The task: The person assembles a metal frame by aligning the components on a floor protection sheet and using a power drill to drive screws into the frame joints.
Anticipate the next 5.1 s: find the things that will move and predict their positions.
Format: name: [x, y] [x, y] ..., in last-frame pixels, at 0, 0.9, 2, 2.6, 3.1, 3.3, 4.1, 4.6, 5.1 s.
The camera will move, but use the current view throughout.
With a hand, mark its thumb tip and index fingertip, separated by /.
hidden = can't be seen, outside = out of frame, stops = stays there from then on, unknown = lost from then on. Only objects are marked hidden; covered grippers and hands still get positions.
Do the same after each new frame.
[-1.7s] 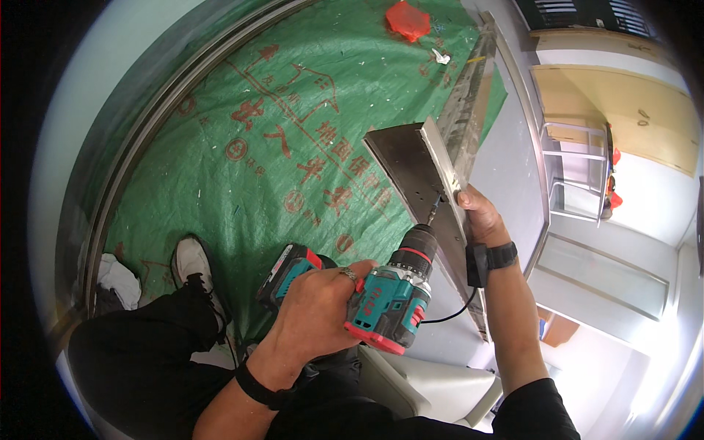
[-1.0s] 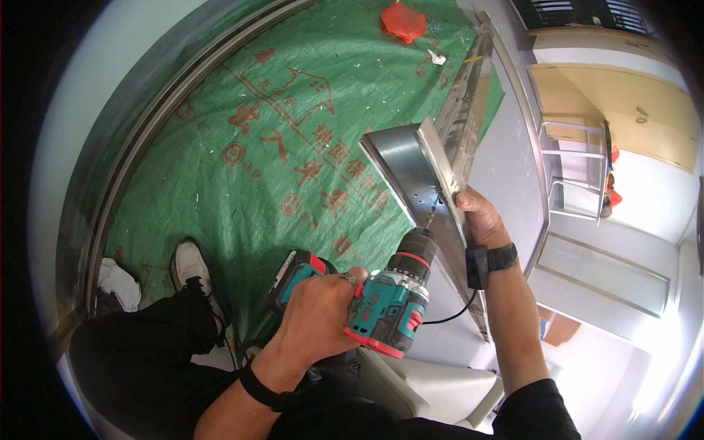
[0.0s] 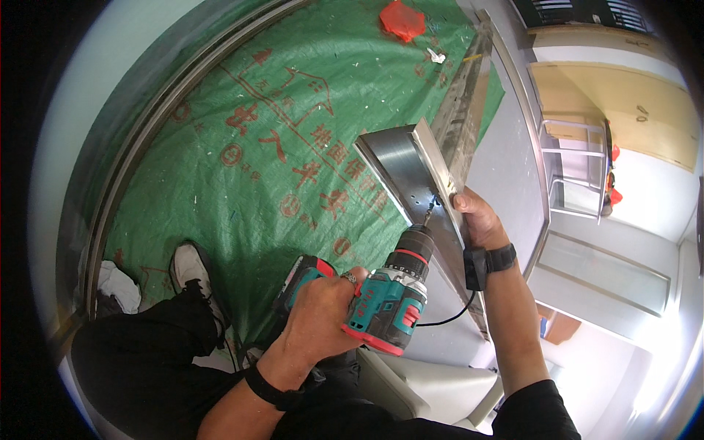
teal and red cordless drill: [385, 304] [389, 299] [387, 296] [382, 300] [296, 117] [262, 134] [198, 193] stops
large rectangular metal frame: [433, 188] [434, 187] [433, 186] [421, 187] [417, 188] [406, 190] [426, 187] [422, 189] [342, 191]
left hand: [379, 312]/[366, 291] [380, 310]/[371, 294] [392, 314]/[388, 298] [382, 314]/[375, 285] [296, 151]/[281, 133] [237, 154]/[237, 127] [236, 218]/[238, 207] [244, 205]/[244, 204] [264, 196]/[260, 193]
right hand: [458, 199]/[428, 182] [460, 200]/[427, 180] [460, 200]/[424, 178] [449, 199]/[415, 180] [431, 196]/[405, 180] [428, 196]/[402, 181] [450, 201]/[421, 182] [443, 201]/[417, 184] [358, 194]/[351, 184]

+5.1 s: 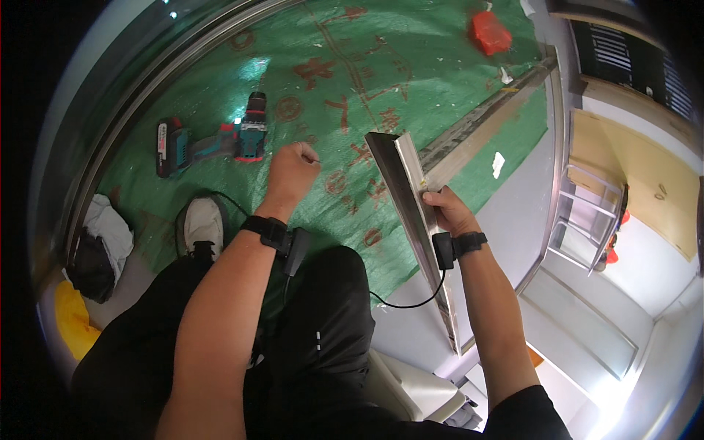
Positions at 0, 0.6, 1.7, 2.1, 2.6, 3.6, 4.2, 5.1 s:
teal and red cordless drill: [242, 141] [242, 141] [257, 137] [253, 138] [244, 134] [310, 212] [364, 203] [314, 147]
large rectangular metal frame: [411, 189] [369, 169] [403, 168] stops
small metal screw: [310, 159] [295, 186] [302, 184] [302, 164] [322, 160] [383, 150] [405, 147] [410, 84]
left hand: [316, 165]/[311, 161] [299, 188]/[295, 187] [256, 161]/[253, 128] [237, 165]/[233, 106] [216, 160]/[228, 113] [284, 222]/[295, 188] [303, 198]/[339, 146] [258, 136]/[316, 98]
right hand: [425, 197]/[411, 181] [376, 178]/[369, 169] [309, 180]/[302, 183] [310, 163]/[304, 165] [329, 145]/[323, 145] [396, 151]/[390, 149] [418, 150]/[413, 144] [501, 310]/[496, 294]

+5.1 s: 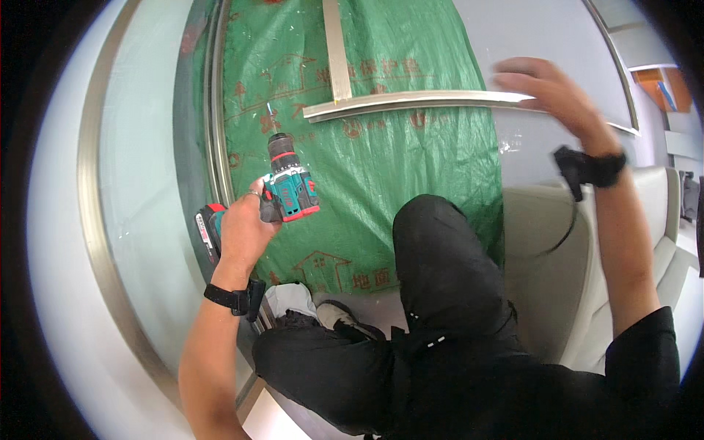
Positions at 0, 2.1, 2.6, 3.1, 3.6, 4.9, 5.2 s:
teal and red cordless drill: [288, 192] [333, 151] [334, 157] [328, 171] [336, 153] [352, 163] [366, 179]
small metal screw: [269, 109] hidden [338, 113] [338, 120] [334, 113] hidden [351, 134]
left hand: [277, 216]/[265, 178] [304, 174]/[305, 145] [314, 178]/[317, 151] [309, 195]/[314, 167] [316, 177]/[315, 148] [320, 169]/[321, 146] [342, 194]/[338, 168]
right hand: [509, 86]/[501, 75] [586, 149]/[604, 146] [590, 152]/[608, 154] [587, 159]/[602, 163] [596, 162]/[609, 165] [596, 188]/[602, 189] [599, 200]/[610, 196]

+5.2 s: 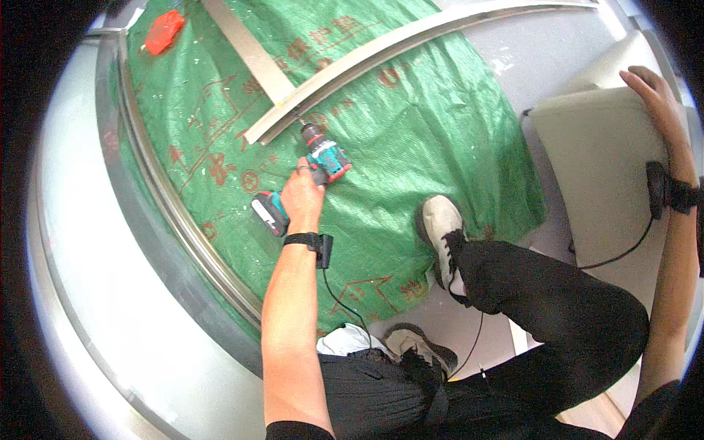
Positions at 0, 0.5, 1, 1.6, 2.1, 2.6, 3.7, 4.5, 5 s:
teal and red cordless drill: [327, 158] [324, 153] [326, 185] [290, 216] stops
large rectangular metal frame: [289, 107] [289, 107] [289, 107] [289, 107] [298, 111] [318, 104] [290, 105] [291, 110] [294, 111]
left hand: [319, 186]/[301, 160] [315, 179]/[300, 157] [319, 209]/[303, 183] [300, 127]/[303, 129] [305, 115]/[302, 116] [327, 113]/[324, 114] [318, 130]/[313, 128] [318, 136]/[311, 132] [322, 135]/[315, 131]
right hand: [624, 72]/[631, 67] [621, 74]/[629, 70] [616, 73]/[627, 70] [621, 89]/[626, 83] [625, 104]/[629, 98] [638, 110]/[640, 108] [260, 74]/[288, 76] [265, 99]/[288, 93] [268, 97]/[290, 92]

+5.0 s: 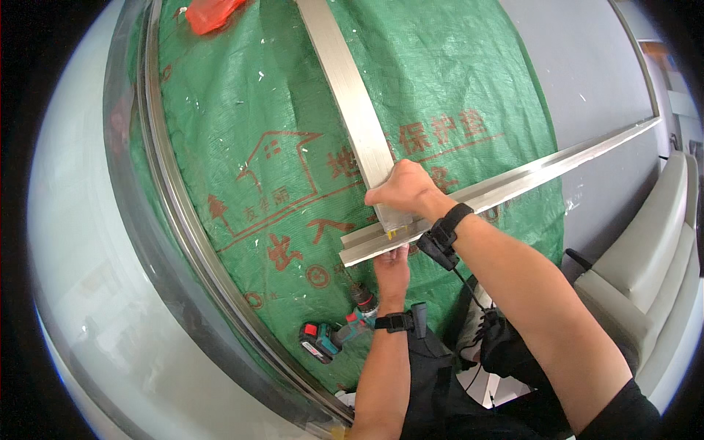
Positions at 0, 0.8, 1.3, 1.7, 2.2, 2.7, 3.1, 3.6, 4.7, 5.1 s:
large rectangular metal frame: [399, 233] [401, 234] [402, 235] [397, 231] [397, 233] [396, 236] [396, 237] [395, 236] [416, 242] [416, 242]
left hand: [405, 243]/[396, 231] [406, 234]/[388, 228] [409, 256]/[394, 247] [408, 248]/[394, 242] [409, 245]/[403, 240] [404, 234]/[405, 233] [400, 251]/[396, 248] [354, 265]/[352, 264] [317, 254]/[305, 256] [384, 282]/[357, 271]
right hand: [371, 199]/[390, 191] [378, 196]/[398, 190] [378, 198]/[395, 183] [377, 197]/[394, 181] [373, 194]/[395, 179] [372, 190]/[389, 179] [375, 212]/[403, 184] [393, 259]/[403, 197] [644, 280]/[662, 245] [568, 429]/[597, 387]

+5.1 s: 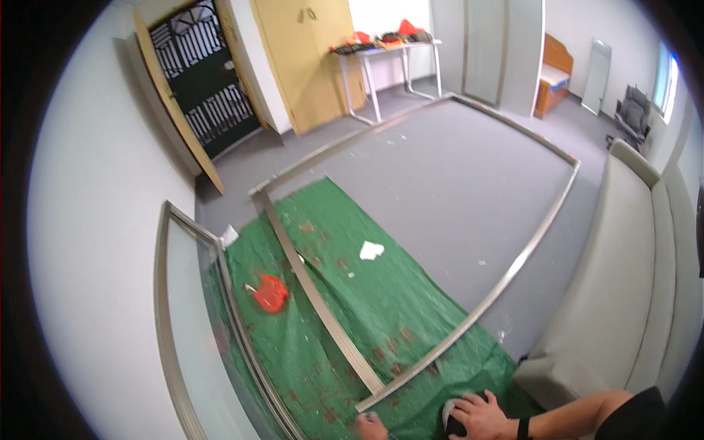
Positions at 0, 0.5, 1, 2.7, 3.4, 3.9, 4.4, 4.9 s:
large rectangular metal frame: [380, 393] [380, 393] [380, 393] [380, 393] [380, 393] [380, 393] [380, 393] [343, 364]
left hand: [374, 415]/[364, 415] outside outside [132, 348]/[143, 354] [161, 300]/[167, 302] [194, 258]/[198, 260] [250, 258]/[251, 263] [287, 273]/[293, 272]
right hand: [454, 437]/[456, 412] outside [606, 372]/[605, 364] outside [324, 219]/[328, 234] [282, 215]/[288, 225] [272, 311]/[279, 319] [310, 340]/[316, 346]

